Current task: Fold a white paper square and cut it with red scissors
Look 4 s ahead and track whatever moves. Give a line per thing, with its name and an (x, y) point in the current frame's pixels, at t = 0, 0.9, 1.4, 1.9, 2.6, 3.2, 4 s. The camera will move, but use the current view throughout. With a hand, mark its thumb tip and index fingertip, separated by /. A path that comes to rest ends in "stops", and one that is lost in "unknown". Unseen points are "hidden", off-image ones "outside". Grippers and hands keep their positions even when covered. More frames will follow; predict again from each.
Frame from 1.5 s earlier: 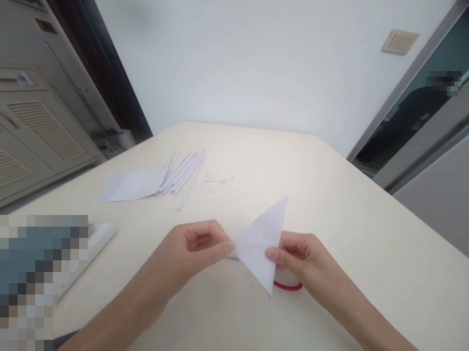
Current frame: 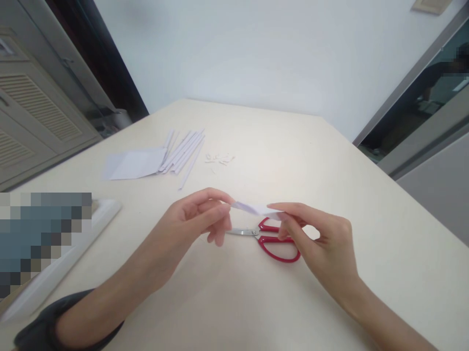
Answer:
white paper folded into a triangle: (255, 210) (255, 226) (258, 227) (253, 225) (253, 223) (252, 201) (239, 214)
left hand: (230, 206)/(233, 212) (240, 221)/(237, 216) (240, 221)/(236, 228) (232, 220)/(231, 222) (230, 217)/(230, 218) (227, 200)/(229, 203) (247, 225)/(246, 228)
right hand: (285, 217)/(271, 215) (269, 218)/(272, 224) (270, 216)/(275, 227) (270, 215)/(279, 224) (296, 194)/(285, 222) (277, 211)/(272, 215) (282, 209)/(277, 206)

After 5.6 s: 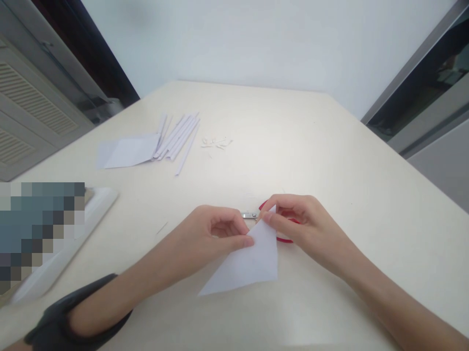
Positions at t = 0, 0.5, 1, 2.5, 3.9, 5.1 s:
white paper folded into a triangle: (254, 260) (280, 228) (251, 262) (211, 199) (206, 194) (209, 199)
red-handled scissors: (267, 217) (267, 217) (267, 217) (284, 197) (263, 227) (264, 224)
left hand: (250, 242)/(247, 249) (249, 239)/(247, 245) (265, 248)/(274, 247) (230, 204)/(230, 183) (219, 200)/(218, 172) (227, 197)/(223, 181)
right hand: (264, 216)/(262, 229) (293, 180)/(295, 203) (260, 211)/(257, 234) (271, 211)/(274, 205) (254, 235)/(248, 258) (250, 229)/(248, 254)

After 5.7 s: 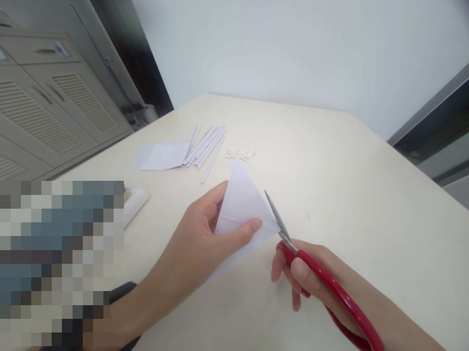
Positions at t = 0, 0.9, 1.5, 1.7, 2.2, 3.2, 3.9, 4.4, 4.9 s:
white paper folded into a triangle: (241, 218) (238, 224) (242, 225) (242, 225) (242, 226) (242, 229) (241, 229) (246, 238) (248, 239)
left hand: (264, 218)/(257, 200) (256, 217)/(258, 201) (254, 220)/(259, 204) (253, 220)/(258, 204) (253, 221)/(258, 203) (253, 218)/(266, 209) (256, 219)/(262, 215) (265, 220)/(264, 225) (268, 223)/(266, 229)
right hand: (286, 254)/(278, 284) (278, 255)/(280, 291) (286, 253)/(282, 290) (285, 254)/(282, 291) (276, 260)/(284, 295) (277, 253)/(286, 296) (290, 258)/(288, 295) (279, 266)/(303, 295) (284, 255)/(290, 294)

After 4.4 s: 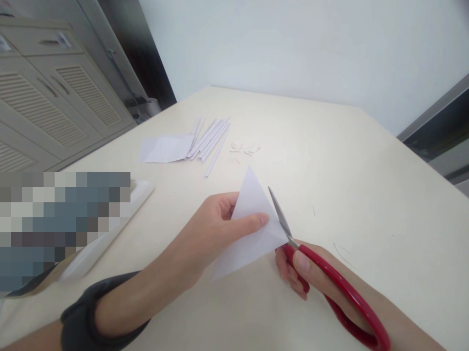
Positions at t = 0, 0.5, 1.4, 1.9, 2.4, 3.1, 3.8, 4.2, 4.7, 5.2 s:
white paper folded into a triangle: (251, 230) (253, 231) (255, 229) (255, 232) (262, 244) (272, 274) (271, 232) (276, 237) (281, 251) (261, 265)
red-handled scissors: (297, 249) (298, 250) (300, 249) (296, 249) (311, 226) (311, 230) (315, 223) (314, 227) (330, 211) (321, 231)
left hand: (271, 213)/(269, 218) (274, 216)/(272, 222) (275, 220)/(277, 216) (275, 216)/(276, 220) (286, 241)/(287, 235) (292, 256)/(284, 267) (265, 229)/(269, 248) (271, 236)/(279, 252) (277, 237)/(280, 239) (274, 216)/(271, 225)
right hand: (287, 258)/(309, 289) (292, 247)/(296, 287) (285, 250)/(299, 296) (282, 250)/(303, 296) (295, 225)/(301, 267) (284, 248)/(298, 258) (286, 248)/(290, 250) (286, 254)/(302, 275) (301, 225)/(317, 248) (301, 246)/(333, 279)

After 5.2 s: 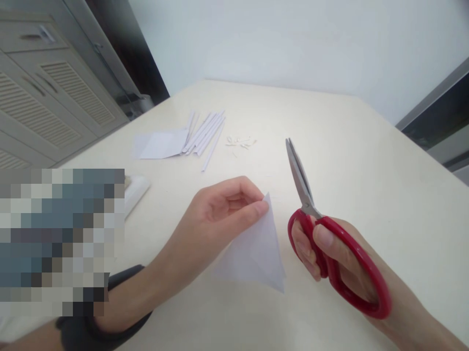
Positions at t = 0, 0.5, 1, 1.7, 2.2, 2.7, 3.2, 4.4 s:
white paper folded into a triangle: (255, 253) (258, 255) (257, 253) (253, 267) (268, 268) (269, 198) (294, 175) (277, 196)
red-handled scissors: (314, 219) (295, 228) (293, 226) (286, 237) (311, 218) (304, 219) (334, 204) (320, 217)
left hand: (268, 206)/(265, 215) (269, 212)/(263, 214) (268, 210)/(258, 212) (265, 202)/(255, 220) (277, 232)/(283, 242) (262, 225)/(285, 244) (268, 229)/(273, 230) (280, 260)/(287, 263)
right hand: (294, 234)/(326, 264) (278, 248)/(294, 261) (273, 247)/(294, 266) (273, 248)/(301, 283) (278, 243)/(286, 243) (280, 242)/(293, 262) (292, 225)/(310, 242) (287, 235)/(307, 249)

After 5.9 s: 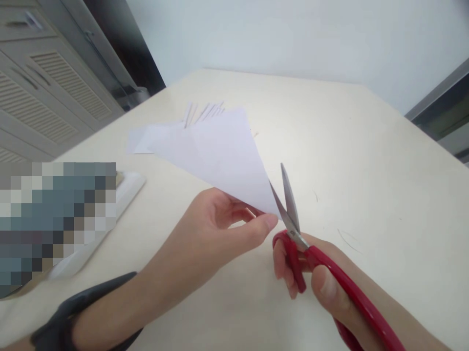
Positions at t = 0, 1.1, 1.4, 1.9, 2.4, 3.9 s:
white paper folded into a triangle: (224, 156) (223, 166) (223, 168) stops
left hand: (268, 223)/(287, 206) (274, 213)/(288, 200) (274, 214)/(290, 203) (276, 213)/(290, 202) (278, 217)/(293, 202) (271, 203)/(254, 228)
right hand: (316, 273)/(294, 289) (286, 268)/(286, 286) (288, 261)/(289, 287) (282, 259)/(298, 292) (279, 256)/(295, 286) (283, 259)/(310, 296)

